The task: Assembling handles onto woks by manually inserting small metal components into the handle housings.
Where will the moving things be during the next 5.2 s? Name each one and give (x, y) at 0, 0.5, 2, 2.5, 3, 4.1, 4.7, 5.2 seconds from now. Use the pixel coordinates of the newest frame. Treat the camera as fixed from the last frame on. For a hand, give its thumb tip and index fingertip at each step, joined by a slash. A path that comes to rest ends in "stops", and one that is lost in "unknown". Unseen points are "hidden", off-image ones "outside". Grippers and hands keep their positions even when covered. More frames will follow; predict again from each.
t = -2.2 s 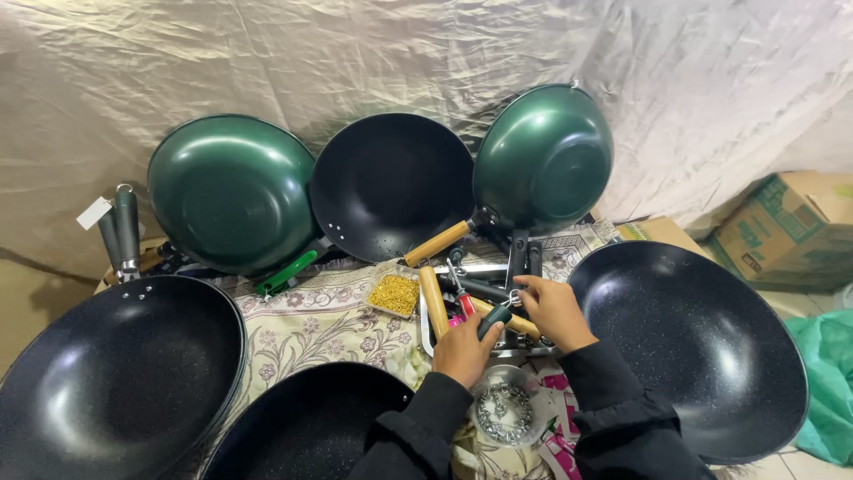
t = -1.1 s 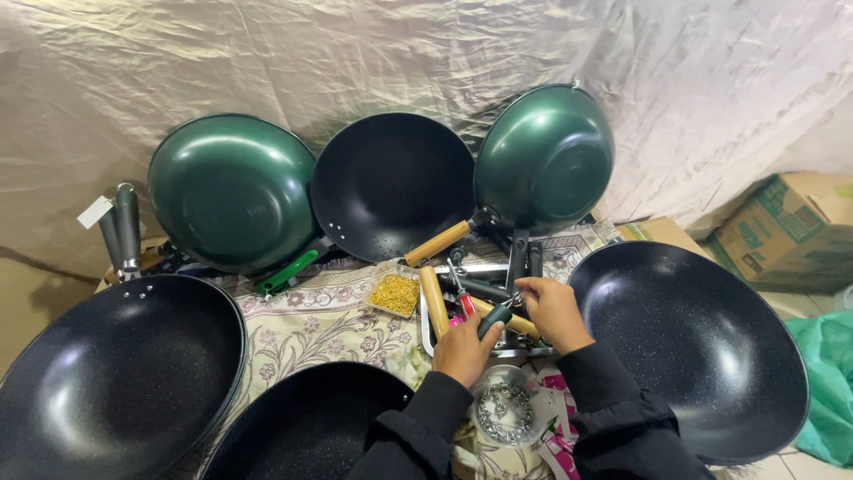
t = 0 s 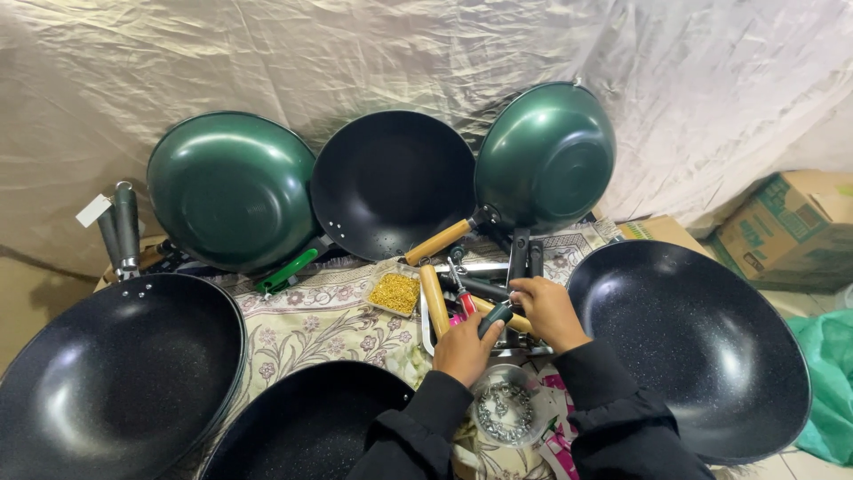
black and green wok handle: (492, 319) (491, 319) (494, 317) (493, 320) (484, 333) stops
left hand: (503, 322)/(491, 325) (501, 322)/(490, 325) (506, 322)/(489, 320) (505, 324)/(489, 323) (483, 362)/(466, 346) (468, 366)/(448, 355) stops

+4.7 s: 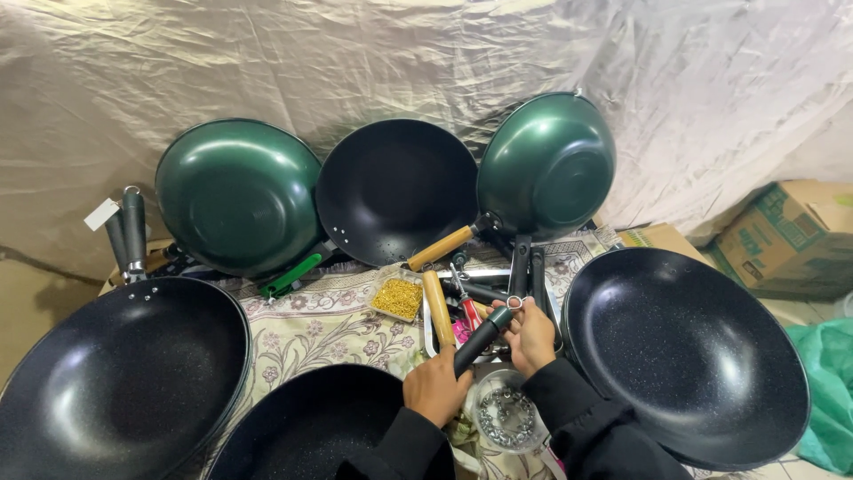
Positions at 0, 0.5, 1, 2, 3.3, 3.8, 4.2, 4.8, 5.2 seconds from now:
black and green wok handle: (482, 339) (485, 337) (479, 343) (484, 336) (491, 323) stops
left hand: (471, 372)/(452, 359) (471, 373)/(452, 359) (471, 372)/(452, 358) (497, 347)/(475, 325) (502, 325)/(486, 321) stops
right hand: (530, 300)/(513, 305) (516, 298)/(521, 304) (494, 308)/(519, 305) (492, 304)/(509, 291) (509, 297)/(513, 309) (517, 293)/(514, 308) (516, 288)/(519, 297) (509, 297)/(512, 304) (515, 296)/(515, 305)

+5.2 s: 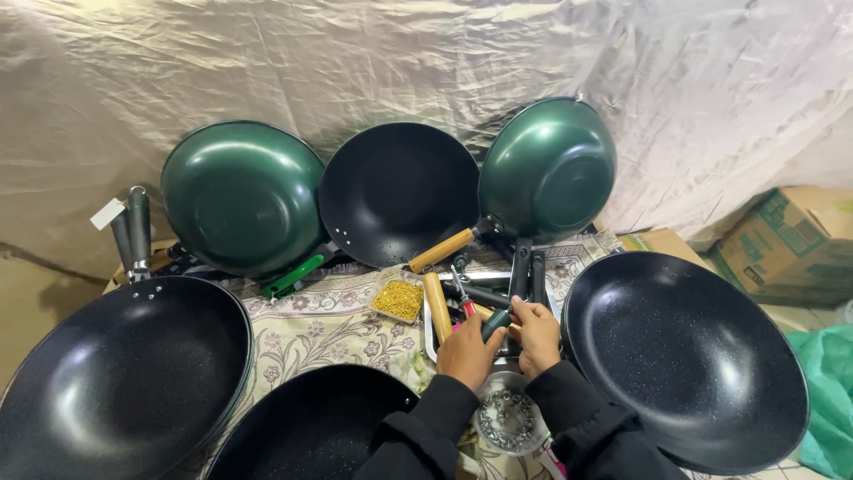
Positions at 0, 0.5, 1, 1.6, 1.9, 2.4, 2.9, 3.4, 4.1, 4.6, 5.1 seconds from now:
right hand: (514, 298)/(514, 307) (509, 302)/(522, 302) (515, 295)/(517, 294) (515, 293)/(520, 297) (510, 298)/(519, 296) (505, 301)/(515, 300) (510, 306)/(525, 294) (521, 295)/(520, 297) (502, 303)/(506, 305) (511, 301)/(512, 311) (520, 294)/(513, 310)

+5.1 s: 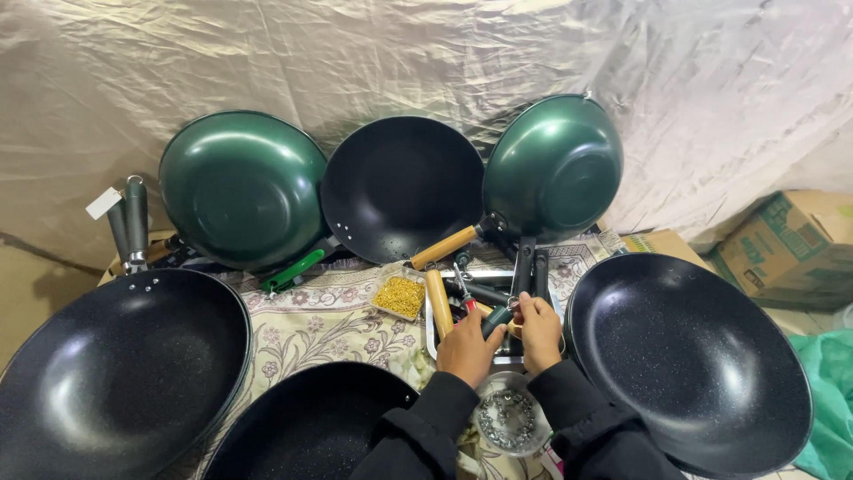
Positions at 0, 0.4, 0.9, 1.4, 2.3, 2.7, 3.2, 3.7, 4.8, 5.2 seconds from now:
right hand: (523, 293)/(515, 309) (523, 288)/(509, 300) (517, 290)/(518, 306) (503, 297)/(515, 302) (524, 294)/(508, 288) (511, 294)/(511, 298) (505, 303)/(519, 295) (524, 297)/(512, 291) (505, 304)/(512, 296) (520, 297)/(518, 300)

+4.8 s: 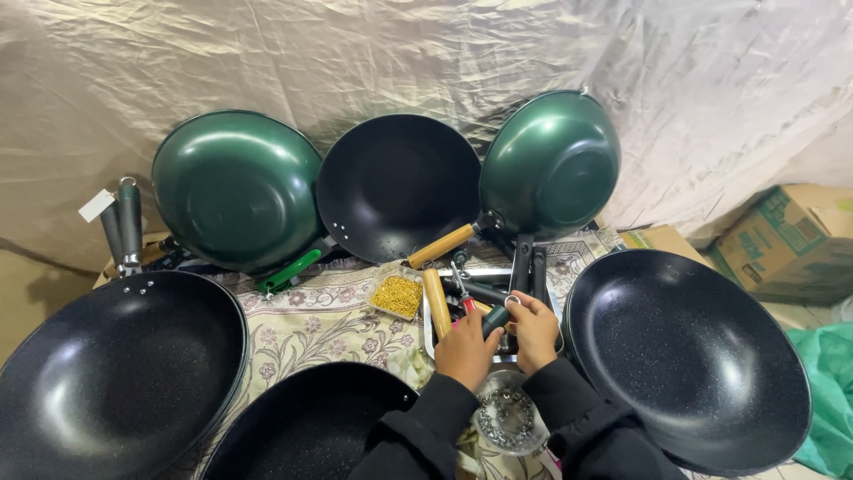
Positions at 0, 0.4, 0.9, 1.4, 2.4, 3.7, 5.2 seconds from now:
black and green wok handle: (492, 321) (494, 322) (491, 322) (491, 323) (480, 335) stops
left hand: (502, 332)/(485, 325) (499, 334)/(480, 319) (496, 332)/(480, 321) (497, 331)/(481, 321) (484, 353)/(462, 340) stops
right hand: (504, 302)/(511, 294) (519, 295)/(517, 297) (522, 292)/(506, 288) (519, 290)/(506, 289) (488, 310)/(504, 293) (505, 301)/(519, 312) (517, 299)/(509, 302)

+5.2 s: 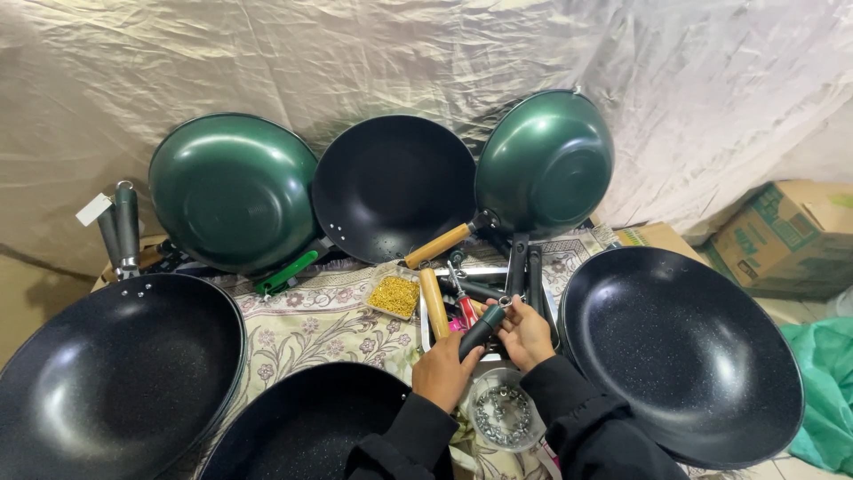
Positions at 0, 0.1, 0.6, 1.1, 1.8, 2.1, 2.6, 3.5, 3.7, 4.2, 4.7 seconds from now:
left hand: (481, 349)/(463, 339) (481, 348)/(462, 341) (480, 347)/(461, 339) (480, 348)/(460, 342) (478, 346)/(458, 337) (478, 346)/(459, 338) (490, 343)/(465, 331) (497, 326)/(474, 321) (497, 326)/(474, 321) (496, 324)/(477, 319) (491, 332)/(476, 325)
right hand: (514, 297)/(506, 300) (514, 298)/(510, 305) (511, 298)/(506, 296) (506, 300)/(507, 301) (511, 296)/(511, 298) (511, 297)/(506, 298) (507, 297)/(504, 295) (500, 297)/(505, 305) (510, 297)/(511, 307) (509, 291)/(513, 305) (495, 296)/(511, 298)

